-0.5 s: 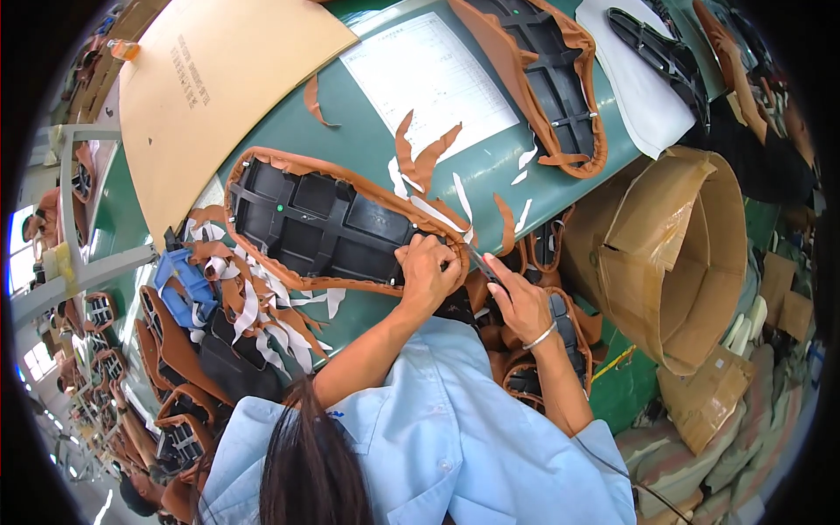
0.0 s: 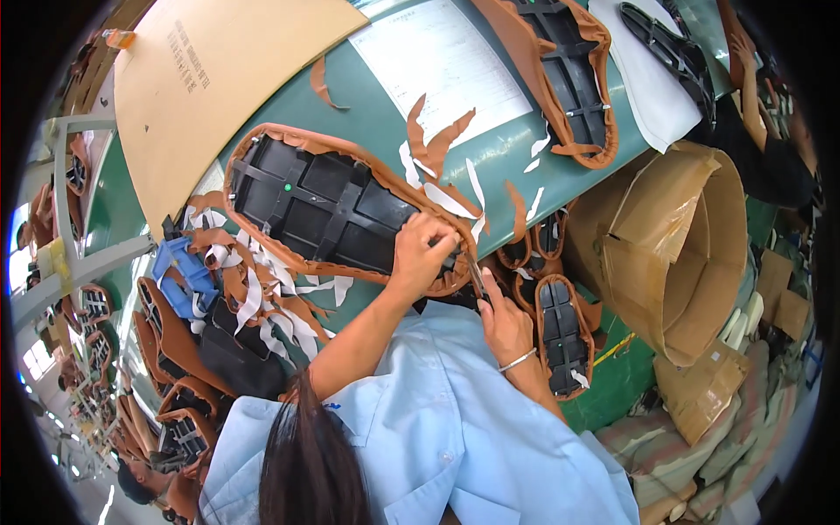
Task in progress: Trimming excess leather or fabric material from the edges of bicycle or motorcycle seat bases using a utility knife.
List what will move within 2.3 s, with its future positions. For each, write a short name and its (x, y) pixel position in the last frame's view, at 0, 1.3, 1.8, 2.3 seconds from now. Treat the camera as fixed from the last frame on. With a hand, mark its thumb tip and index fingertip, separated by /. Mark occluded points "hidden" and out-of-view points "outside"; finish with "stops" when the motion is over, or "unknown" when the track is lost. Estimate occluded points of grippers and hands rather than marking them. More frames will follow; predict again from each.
black seat base with brown leather cover: (344, 210) (344, 212) (351, 185) (341, 187)
red utility knife: (480, 283) (476, 289) (488, 256) (430, 284)
trimmed brown leather scrap: hidden (460, 258) (477, 213) (417, 70)
left hand: (451, 242)/(447, 244) (456, 265)/(451, 261) (473, 204)/(477, 199) (427, 88)/(428, 88)
right hand: (481, 308)/(485, 272) (475, 308)/(482, 273) (481, 273)/(495, 241) (423, 289)/(455, 268)

